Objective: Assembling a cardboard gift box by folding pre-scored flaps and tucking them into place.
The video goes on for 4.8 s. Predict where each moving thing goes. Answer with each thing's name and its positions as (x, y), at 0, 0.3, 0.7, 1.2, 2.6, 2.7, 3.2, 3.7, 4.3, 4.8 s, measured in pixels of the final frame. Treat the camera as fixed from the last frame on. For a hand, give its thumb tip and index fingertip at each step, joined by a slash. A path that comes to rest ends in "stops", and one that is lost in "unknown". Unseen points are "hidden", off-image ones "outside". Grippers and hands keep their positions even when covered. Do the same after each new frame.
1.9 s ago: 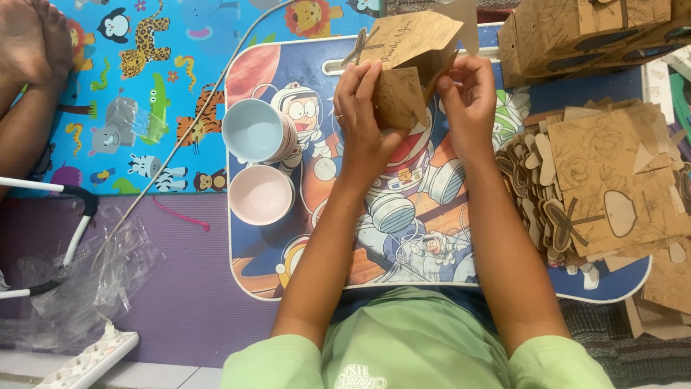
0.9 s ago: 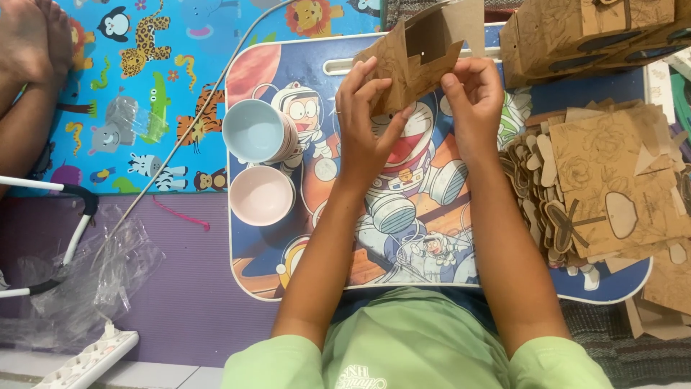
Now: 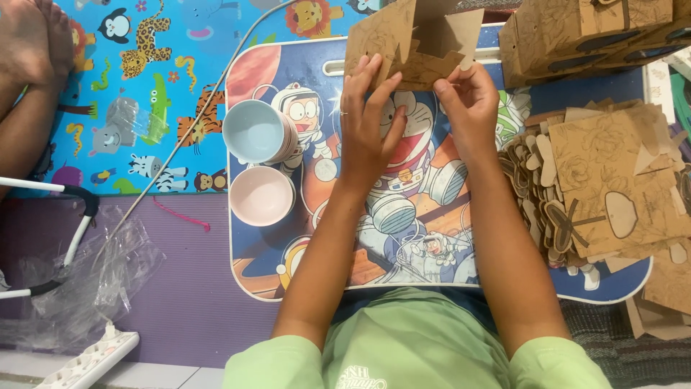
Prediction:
brown cardboard gift box: (406, 48) (406, 50) (405, 49) (403, 57) (399, 58) (399, 58) (405, 63) (403, 66) (393, 68) (396, 67)
left hand: (399, 104)/(398, 77) (395, 104)/(390, 82) (399, 104)/(386, 73) (402, 105)/(374, 78) (399, 110)/(385, 78) (397, 109)/(390, 78) (409, 116)/(399, 80) (408, 111)/(392, 75) (389, 104)/(372, 72) (398, 112)/(397, 83)
right hand: (439, 80)/(448, 85) (436, 84)/(441, 85) (429, 88)/(429, 77) (414, 103)/(416, 89) (456, 82)/(462, 51) (461, 83)/(473, 46) (464, 77)/(469, 40) (458, 75)/(462, 67) (452, 87)/(454, 80) (451, 88)/(451, 76)

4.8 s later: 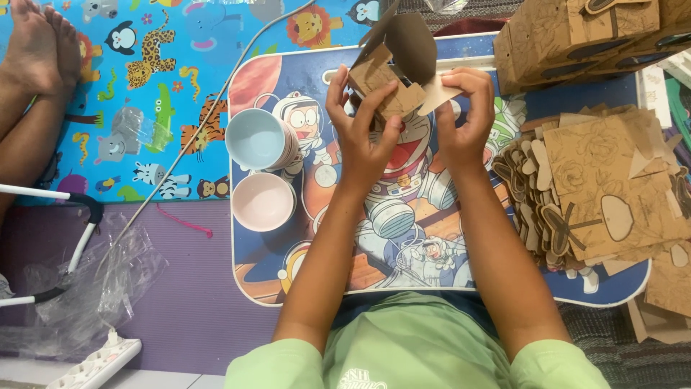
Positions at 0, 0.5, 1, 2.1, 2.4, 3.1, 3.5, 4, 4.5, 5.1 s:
brown cardboard gift box: (391, 76) (396, 79) (399, 78) (409, 70) (407, 65) (415, 78) (412, 78) (413, 79) (415, 79) (402, 90)
left hand: (394, 118)/(392, 91) (404, 118)/(395, 90) (406, 118)/(397, 91) (415, 119)/(406, 88) (414, 116)/(406, 86) (421, 126)/(412, 96) (422, 124)/(410, 92) (424, 127)/(410, 104) (424, 127)/(410, 99) (423, 133)/(403, 92)
right hand: (444, 95)/(445, 83) (452, 101)/(454, 80) (455, 94)/(455, 85) (440, 89)/(452, 82) (435, 83)/(449, 76) (438, 93)/(456, 80) (437, 90)/(454, 80) (436, 85)/(453, 79) (441, 85)/(454, 82) (424, 102)/(441, 98)

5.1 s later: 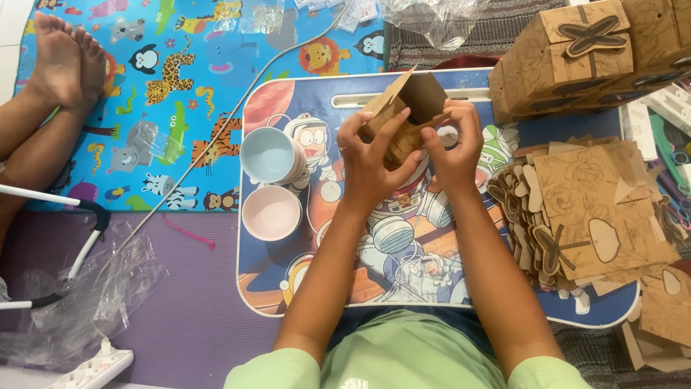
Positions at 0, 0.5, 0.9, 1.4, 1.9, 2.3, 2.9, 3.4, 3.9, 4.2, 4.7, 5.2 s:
left hand: (422, 153)/(405, 116) (417, 151)/(408, 118) (416, 151)/(404, 121) (418, 151)/(402, 122) (418, 150)/(403, 122) (418, 148)/(403, 121) (418, 149)/(405, 121) (419, 149)/(406, 120) (432, 162)/(396, 116) (423, 153)/(385, 122) (409, 142)/(369, 118) (388, 134)/(355, 110)
right hand: (423, 126)/(439, 123) (419, 128)/(436, 122) (422, 126)/(440, 122) (416, 128)/(440, 118) (421, 124)/(442, 117) (419, 123)/(438, 113) (425, 119)/(431, 99) (427, 120)/(427, 97) (428, 125)/(428, 94) (429, 124)/(436, 90) (444, 113)/(454, 89) (438, 114)/(468, 82)

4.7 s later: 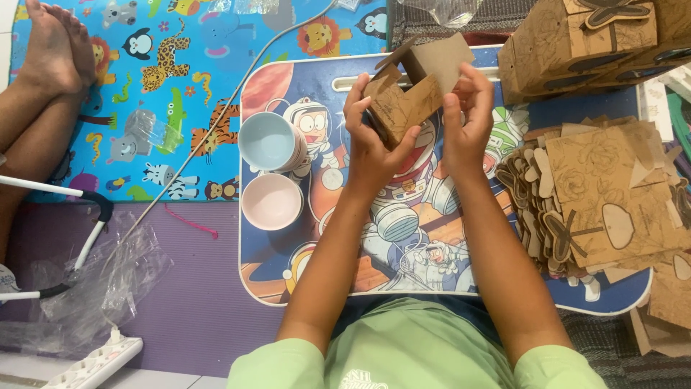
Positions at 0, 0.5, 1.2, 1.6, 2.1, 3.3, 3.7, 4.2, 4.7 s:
brown cardboard gift box: (408, 95) (402, 90) (403, 72) (396, 78) (396, 78) (391, 84) (396, 85) (408, 89) (410, 92)
left hand: (414, 127)/(371, 102) (392, 119)/(356, 94) (411, 123)/(387, 87) (411, 122)/(383, 86) (401, 123)/(380, 85) (409, 123)/(379, 82) (413, 123)/(396, 88) (417, 132)/(416, 99) (418, 132)/(417, 99)
right hand: (452, 95)/(463, 69) (445, 96)/(477, 61) (436, 100)/(480, 55) (418, 120)/(439, 62) (431, 109)/(432, 65) (417, 116)/(428, 83) (439, 101)/(444, 72) (459, 96)/(468, 67) (458, 96)/(451, 80)

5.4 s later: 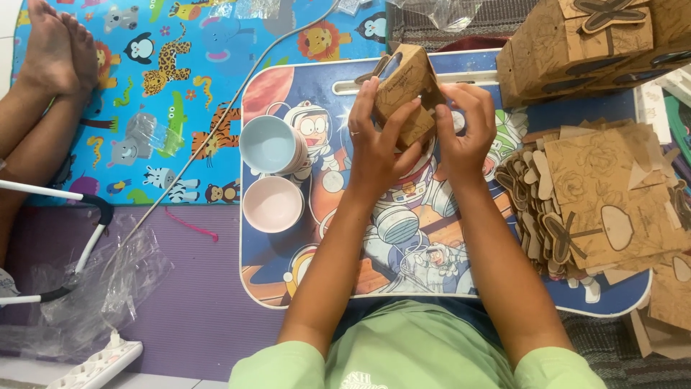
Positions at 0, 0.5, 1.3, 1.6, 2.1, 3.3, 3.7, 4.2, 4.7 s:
left hand: (419, 134)/(418, 103) (420, 134)/(414, 100) (422, 135)/(420, 105) (422, 134)/(418, 104) (419, 134)/(414, 102) (420, 131)/(410, 101) (420, 132)/(411, 100) (417, 130)/(401, 98) (409, 125)/(390, 93)
right hand: (442, 103)/(442, 87) (445, 98)/(438, 89) (441, 100)/(431, 100) (438, 104)/(428, 100) (439, 108)/(435, 95) (435, 106)/(425, 102) (434, 106)/(423, 100) (437, 105)/(427, 91) (441, 104)/(439, 81)

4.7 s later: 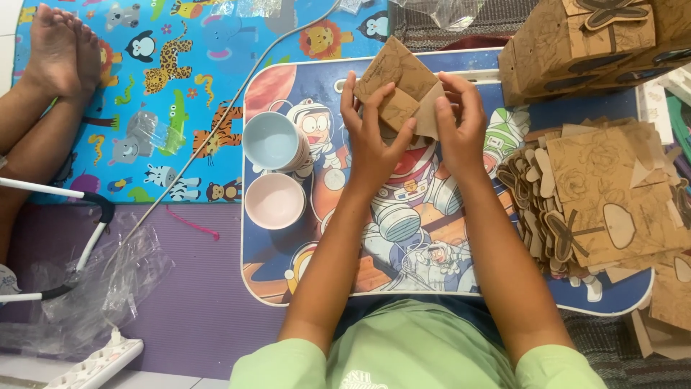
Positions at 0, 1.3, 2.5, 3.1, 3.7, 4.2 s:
left hand: (410, 122)/(392, 89) (398, 116)/(368, 83) (417, 123)/(367, 74) (409, 120)/(404, 111) (406, 117)/(383, 89) (413, 130)/(364, 76)
right hand: (443, 100)/(440, 78) (422, 104)/(423, 94) (434, 104)/(432, 91) (438, 104)/(432, 91) (438, 104)/(436, 102) (442, 101)/(441, 107)

